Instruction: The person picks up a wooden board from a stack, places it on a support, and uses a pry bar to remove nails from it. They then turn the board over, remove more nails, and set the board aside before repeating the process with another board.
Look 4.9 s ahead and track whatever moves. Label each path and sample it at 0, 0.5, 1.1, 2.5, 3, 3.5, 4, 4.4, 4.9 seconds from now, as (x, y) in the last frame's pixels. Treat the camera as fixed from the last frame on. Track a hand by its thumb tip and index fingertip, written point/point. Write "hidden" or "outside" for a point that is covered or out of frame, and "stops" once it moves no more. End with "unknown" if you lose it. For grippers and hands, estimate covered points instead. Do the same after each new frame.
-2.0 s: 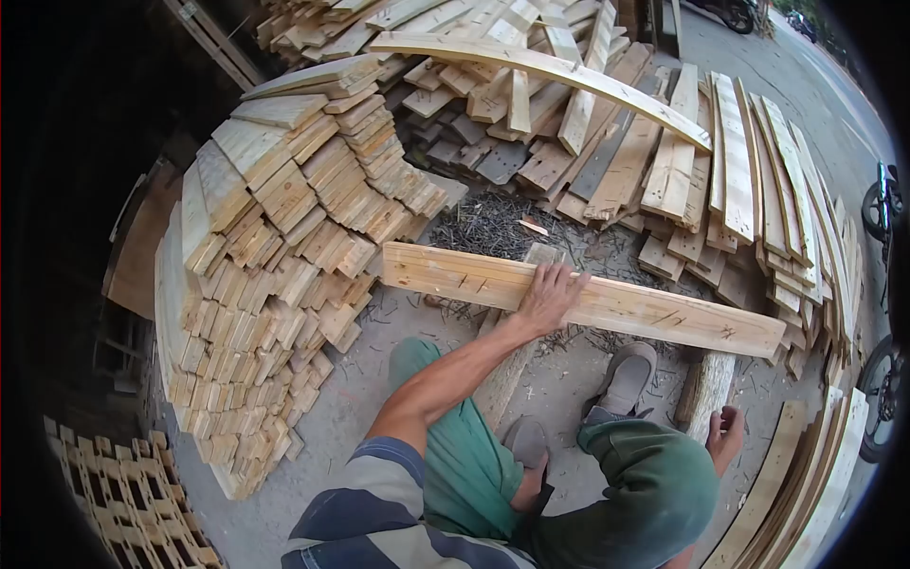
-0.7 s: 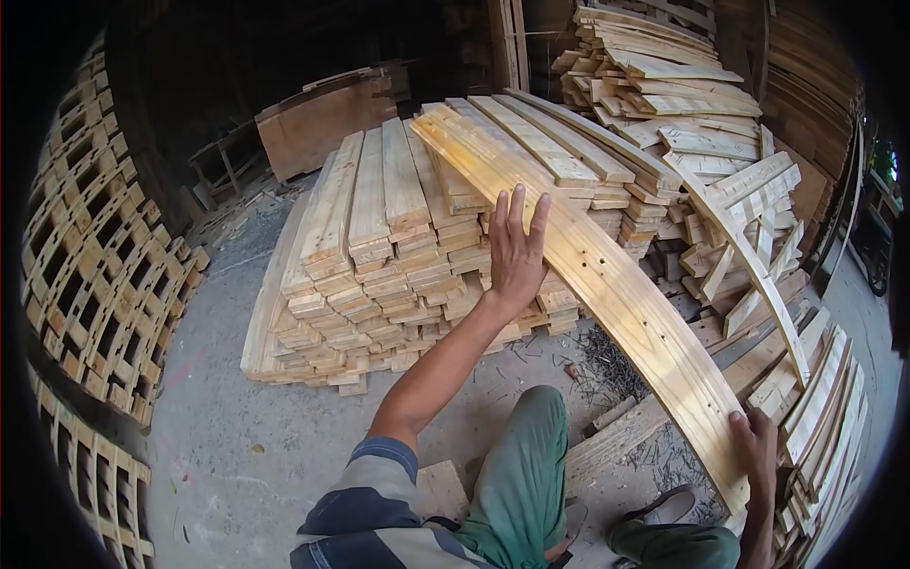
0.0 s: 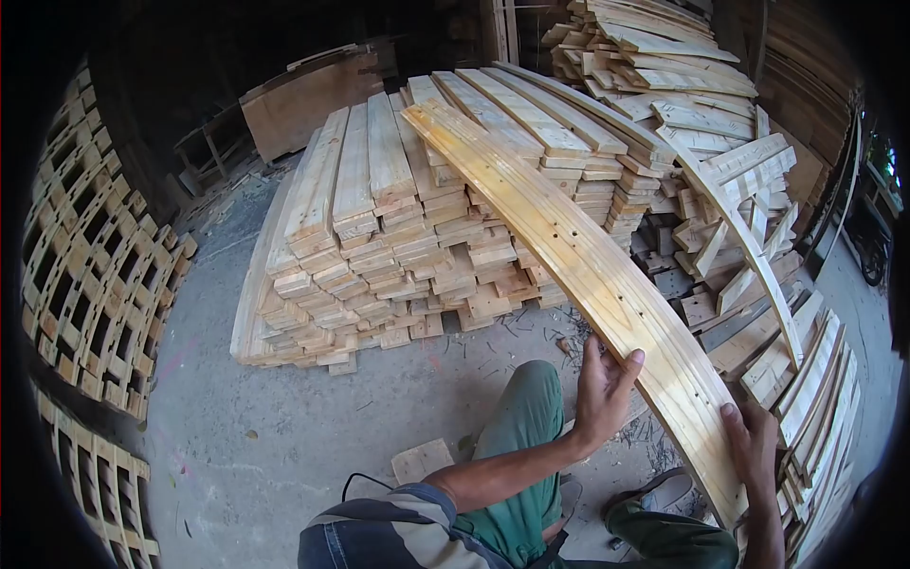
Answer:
yellowish wooden board: (594, 270) (422, 197) (408, 196) (330, 178) (348, 149) (352, 145) (350, 145) (350, 155) (350, 155)
left hand: (638, 356)/(623, 330) (393, 186)/(418, 192) (402, 256)/(423, 263) (336, 231)/(315, 221) (347, 178)/(338, 175) (332, 173)/(332, 182) (331, 169)/(328, 175) (393, 332)/(384, 319) (536, 419)/(536, 399)
right hand: (726, 408)/(740, 431) (676, 433)/(673, 399) (640, 442)/(633, 427) (616, 395)/(612, 383) (618, 395)/(617, 382) (617, 397)/(617, 386) (608, 393)/(608, 381) (713, 377)/(715, 376) (650, 498)/(652, 496)

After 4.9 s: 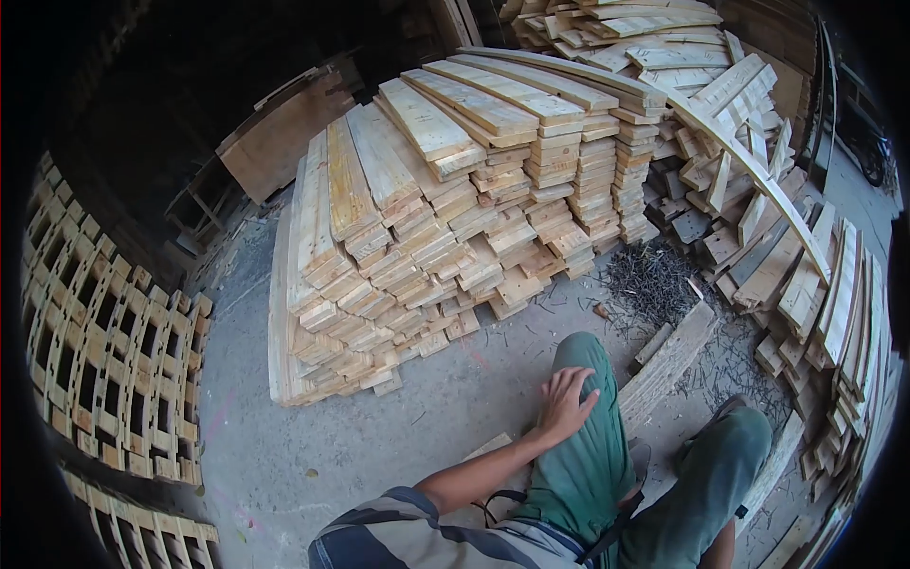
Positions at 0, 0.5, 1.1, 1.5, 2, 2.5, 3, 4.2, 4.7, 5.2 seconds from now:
left hand: (595, 392)/(590, 372) (515, 439)/(502, 425) (510, 433)/(501, 434) (509, 432)/(501, 438) (512, 434)/(502, 436) stops
right hand: (717, 444)/(717, 441) (681, 265)/(693, 256) (336, 241)/(335, 218) (335, 236)/(336, 213) (744, 323)/(744, 315) (752, 370)/(755, 360) (799, 452)/(807, 443) unknown

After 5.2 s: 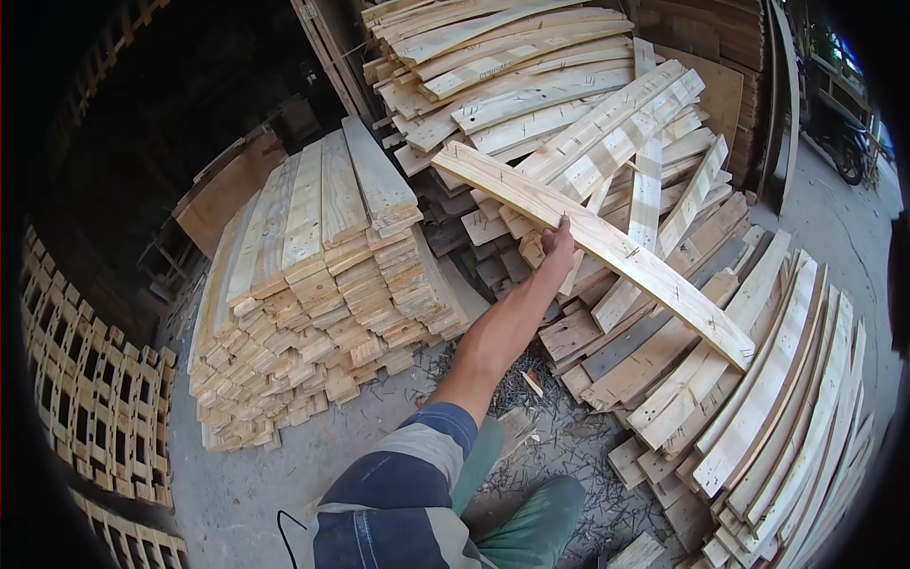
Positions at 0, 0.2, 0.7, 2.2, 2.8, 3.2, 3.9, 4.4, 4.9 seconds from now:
pale wooden board with nails: (598, 234) (598, 229) (477, 482) (500, 481) (605, 505) (544, 548) (522, 538) stops

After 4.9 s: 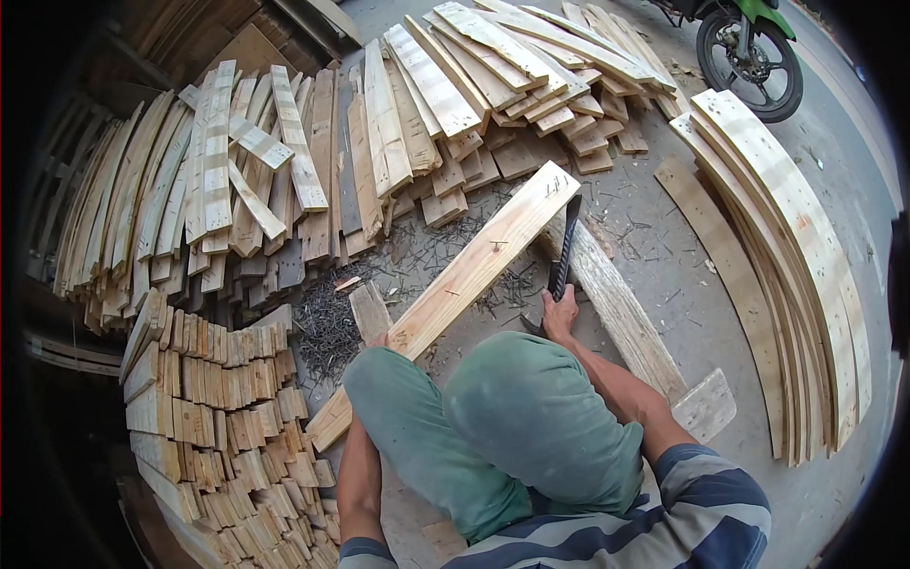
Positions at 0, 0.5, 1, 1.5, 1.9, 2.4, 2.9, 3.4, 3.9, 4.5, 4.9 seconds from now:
pale wooden board with nails: (452, 292) (484, 303) (489, 309) (498, 309) (497, 312) (498, 311) (470, 326) (468, 329) (480, 306) (488, 308) (488, 308)
dark steel pry bar: (563, 270) (670, 288) (690, 273) (676, 261) (695, 247) (713, 247) (661, 310) (663, 300) (659, 304) (654, 304) (674, 238)
black claw hammer: (553, 282) (651, 295) (701, 272) (670, 301) stops
left hand: (400, 362)/(382, 334) (439, 368)/(423, 317) (452, 366)/(434, 317) (455, 372)/(435, 322) (454, 374)/(436, 326) (454, 373)/(435, 325) (396, 305)/(383, 269) (549, 313)/(526, 262) (510, 270)/(494, 270) (508, 270)/(495, 283) (504, 273)/(490, 291)
right hand: (545, 294)/(559, 296) (647, 290)/(653, 293) (686, 283)/(699, 283) (667, 267)/(676, 276) (673, 252)/(678, 266) (691, 241)/(693, 251) (659, 323)/(666, 326) (660, 321)/(667, 325) (658, 321)/(666, 327) (651, 311)/(664, 320) (653, 240)/(663, 253)

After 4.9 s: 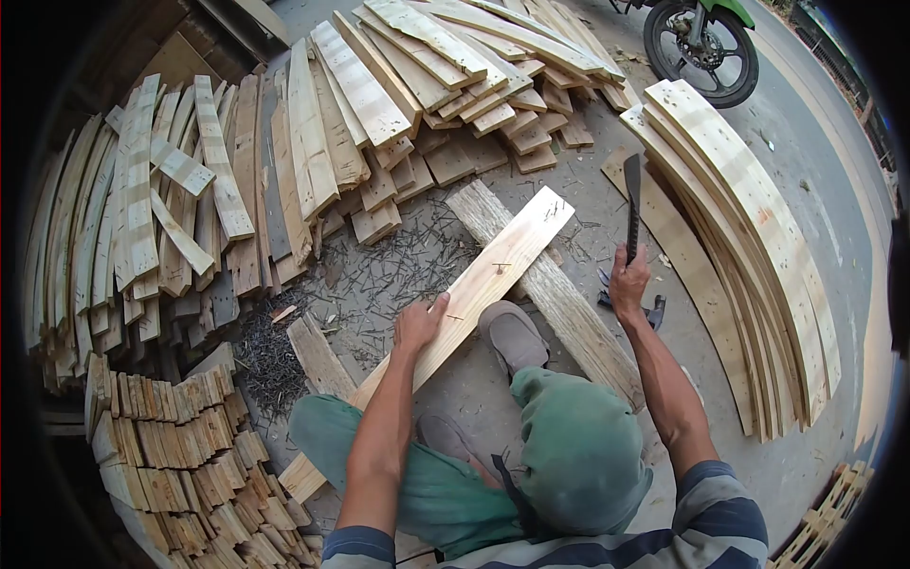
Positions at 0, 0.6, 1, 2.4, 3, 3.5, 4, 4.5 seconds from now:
dark steel pry bar: (631, 245) (602, 250) (609, 244) (590, 255) (617, 223) (625, 179) (619, 236) (588, 177)
right hand: (609, 249)/(620, 260) (591, 264)/(605, 268) (610, 255)/(618, 262) (592, 265)/(604, 266) (602, 229)/(611, 242) (600, 181)/(608, 194) (612, 241)/(621, 249) (571, 174)/(578, 191)

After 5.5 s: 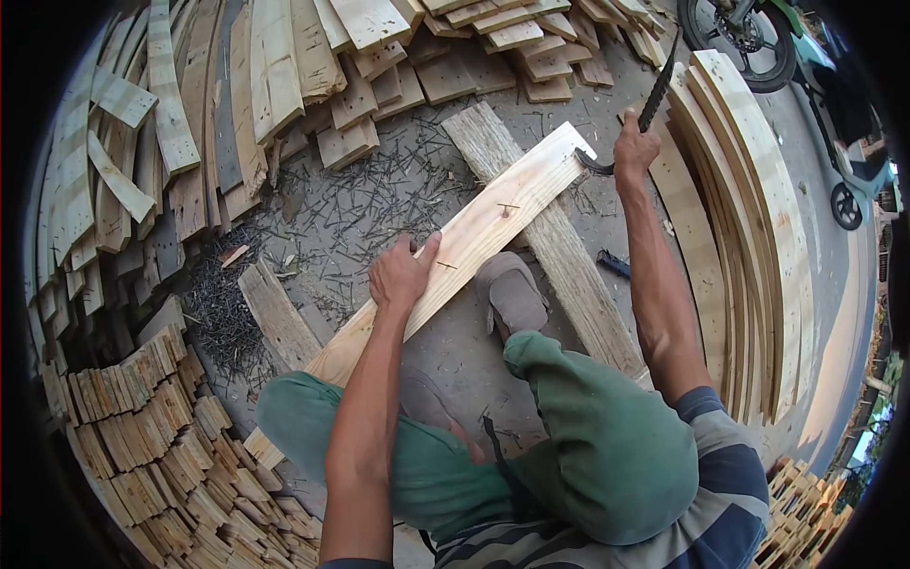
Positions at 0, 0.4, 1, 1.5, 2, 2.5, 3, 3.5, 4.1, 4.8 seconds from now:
pale wooden board with nails: (427, 284) (426, 279) (425, 281) (423, 284) (416, 290) (395, 309) (384, 324) (377, 310) stops
dark steel pry bar: (644, 121) (630, 129) (597, 105) (679, 122) (651, 208) (690, 235) (624, 261) (522, 304) (485, 283) (494, 268)
left hand: (437, 238)/(412, 252) (438, 237)/(413, 252) (438, 237)/(412, 250) (436, 236)/(410, 250) (435, 238)/(411, 252) (394, 263)/(365, 247) (378, 376)/(340, 326) (399, 337)/(353, 290) (400, 330)/(352, 284) (406, 330)/(355, 286)
right hand: (629, 114)/(627, 134) (610, 118)/(610, 141) (588, 102)/(594, 122) (661, 130)/(646, 151) (644, 209)/(643, 225) (677, 243)/(668, 256) (599, 270)/(603, 285) (495, 320)/(512, 313) (478, 303)/(500, 299) (479, 291)/(490, 290)

